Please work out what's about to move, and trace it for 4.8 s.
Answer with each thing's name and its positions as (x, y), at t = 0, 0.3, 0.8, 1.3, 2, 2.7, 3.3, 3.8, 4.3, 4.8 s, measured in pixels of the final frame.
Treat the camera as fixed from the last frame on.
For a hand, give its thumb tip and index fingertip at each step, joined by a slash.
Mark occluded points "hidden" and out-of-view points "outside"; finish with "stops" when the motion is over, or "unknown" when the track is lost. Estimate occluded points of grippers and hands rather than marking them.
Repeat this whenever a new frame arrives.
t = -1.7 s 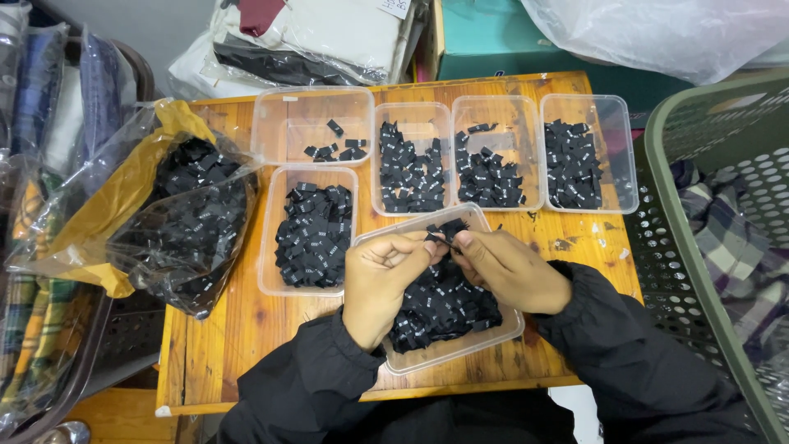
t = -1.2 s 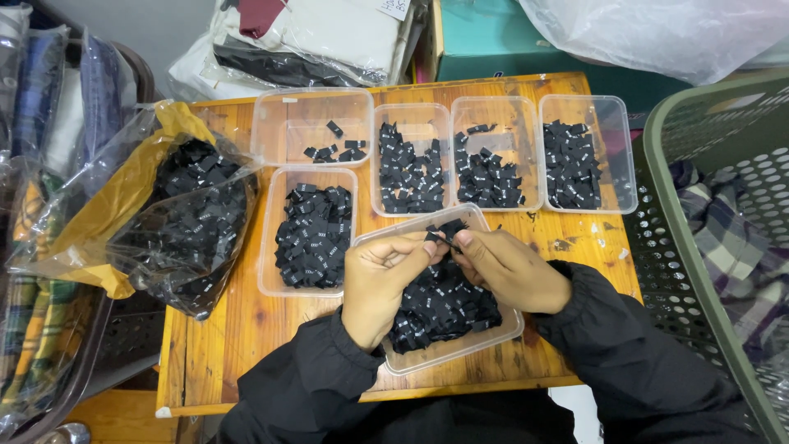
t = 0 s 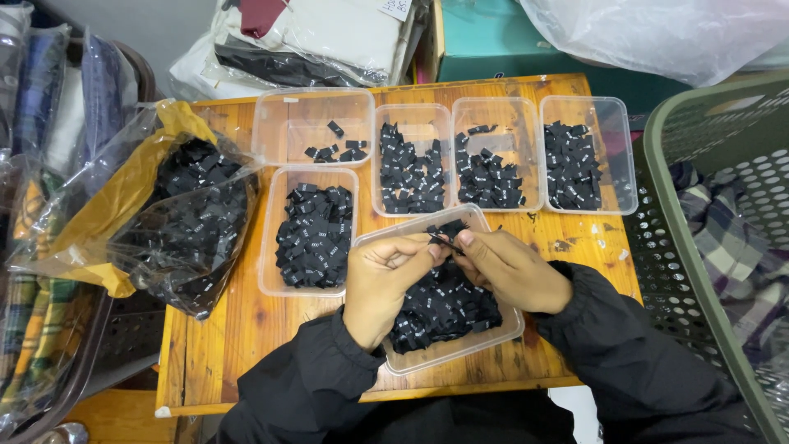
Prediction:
black thread snips: (451, 245) (452, 246) (452, 246) (453, 247) (464, 233) (479, 234) (476, 236) (498, 221) (339, 216) (456, 227)
small black size label: (435, 241) (436, 240) (436, 241) (437, 242) (435, 236) (451, 250) (442, 250) hidden hidden hidden
left hand: (438, 249)/(437, 244) (438, 249)/(437, 246) (439, 250)/(438, 245) (439, 251)/(438, 248) (433, 242)/(438, 235) (449, 248)/(460, 243) (441, 255)/(444, 247) (443, 277)/(441, 287) (429, 299)/(431, 299) (439, 286)/(438, 285)
right hand: (456, 235)/(465, 278) (457, 234)/(468, 277) (456, 235)/(465, 277) (462, 234)/(470, 280) (477, 215)/(460, 261) (442, 258)/(441, 255) (449, 258)/(449, 263) (463, 244)/(469, 248) (326, 240)/(337, 250) (416, 234)/(411, 229)

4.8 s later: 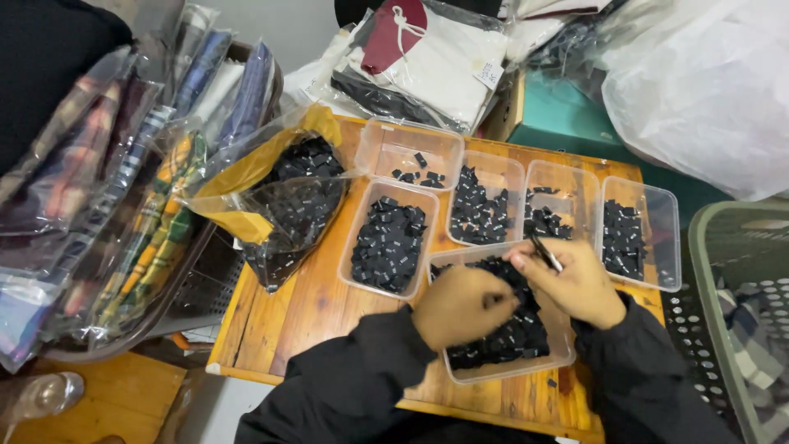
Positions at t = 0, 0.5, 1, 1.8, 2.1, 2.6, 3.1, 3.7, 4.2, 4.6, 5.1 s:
black thread snips: (545, 254) (550, 265) (532, 285) (528, 285) (525, 287) (542, 283) (522, 257) (500, 263) (494, 267) stops
small black size label: hidden (512, 275) hidden hidden hidden (474, 265) (487, 280) (487, 258) stops
left hand: (514, 305)/(510, 304) (511, 284)/(512, 275) (389, 224)/(399, 220) (410, 229)/(409, 226) (403, 226)/(397, 219) (474, 278)/(477, 265) (488, 290)/(489, 282) (485, 266)/(489, 264) (487, 268)/(490, 271) stops
right hand: (508, 253)/(502, 249) (514, 280)/(514, 272) (503, 292)/(501, 287) (500, 292)/(499, 289) (498, 293)/(496, 287) (509, 283)/(504, 276) (493, 273)/(492, 269) (506, 250)/(489, 280) (497, 253)/(504, 295) stops

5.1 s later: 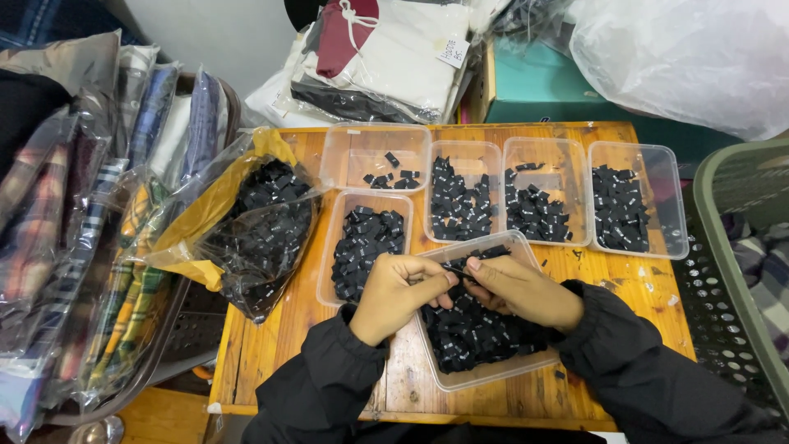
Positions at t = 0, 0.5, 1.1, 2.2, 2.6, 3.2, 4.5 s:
black thread snips: (466, 274) (469, 274) (479, 274) (470, 293) (513, 265) (528, 242) (570, 210)
small black size label: hidden hidden hidden hidden (493, 285) (484, 262) (522, 245)
left hand: (455, 279)/(459, 282) (454, 279)/(460, 277) (370, 241)/(369, 242) (413, 253)/(411, 262) (487, 287)/(489, 274) (472, 253)/(480, 245) (514, 264)/(517, 248)
right hand: (466, 258)/(483, 301) (470, 253)/(482, 299) (477, 259)/(485, 300) (476, 300)/(485, 301) (491, 290)/(521, 301) (494, 276)/(493, 259) (527, 230)/(521, 226)

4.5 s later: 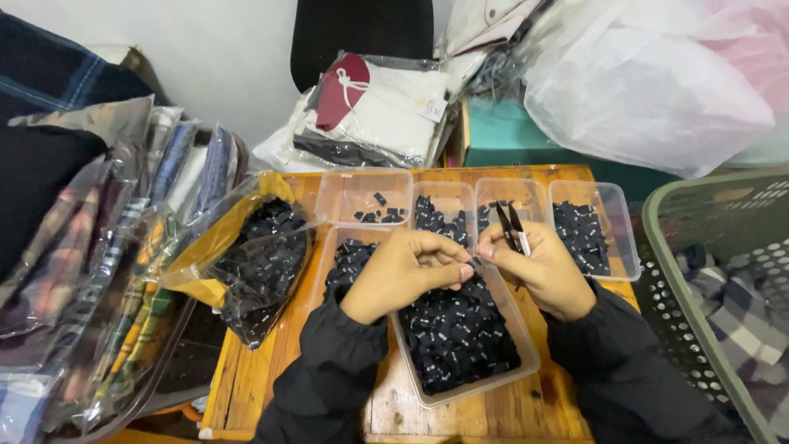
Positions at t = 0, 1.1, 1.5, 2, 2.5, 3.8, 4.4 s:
black thread snips: (513, 231) (490, 271) stops
left hand: (468, 275)/(471, 262) (462, 267)/(466, 262) (463, 267)/(470, 262) (463, 266)/(470, 263) (461, 260)/(471, 257) (464, 267)/(469, 266) (465, 267)/(471, 266)
right hand: (481, 248)/(476, 246) (496, 248)/(490, 293) (489, 251)/(493, 296) (488, 250)/(496, 296) stops

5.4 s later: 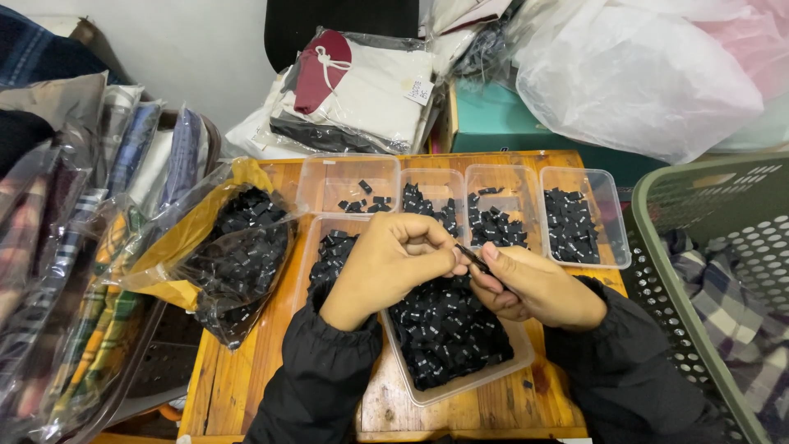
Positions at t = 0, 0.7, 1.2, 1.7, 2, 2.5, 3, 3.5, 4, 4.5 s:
black thread snips: (482, 266) (483, 265) (481, 253) (513, 233) (519, 234) (530, 235) (520, 223) (481, 247) stops
small black size label: (462, 257) (465, 257) (468, 248) (474, 243) (478, 241) (473, 243) (469, 244) (460, 227) stops
left hand: (460, 257)/(468, 256) (462, 258)/(468, 258) (464, 256)/(472, 253) (470, 251)/(477, 235) (465, 230)/(473, 245) (463, 253)/(473, 245) (465, 260)/(469, 247) (459, 236)/(459, 225) stops
right hand: (483, 242)/(494, 291) (484, 242)/(495, 292) (492, 233)/(496, 285) (464, 263)/(467, 247) (489, 231)/(482, 236) (486, 235)/(483, 223) (476, 242)/(473, 237) (488, 229)/(473, 270) (484, 229)/(480, 274) (486, 228)/(485, 273)

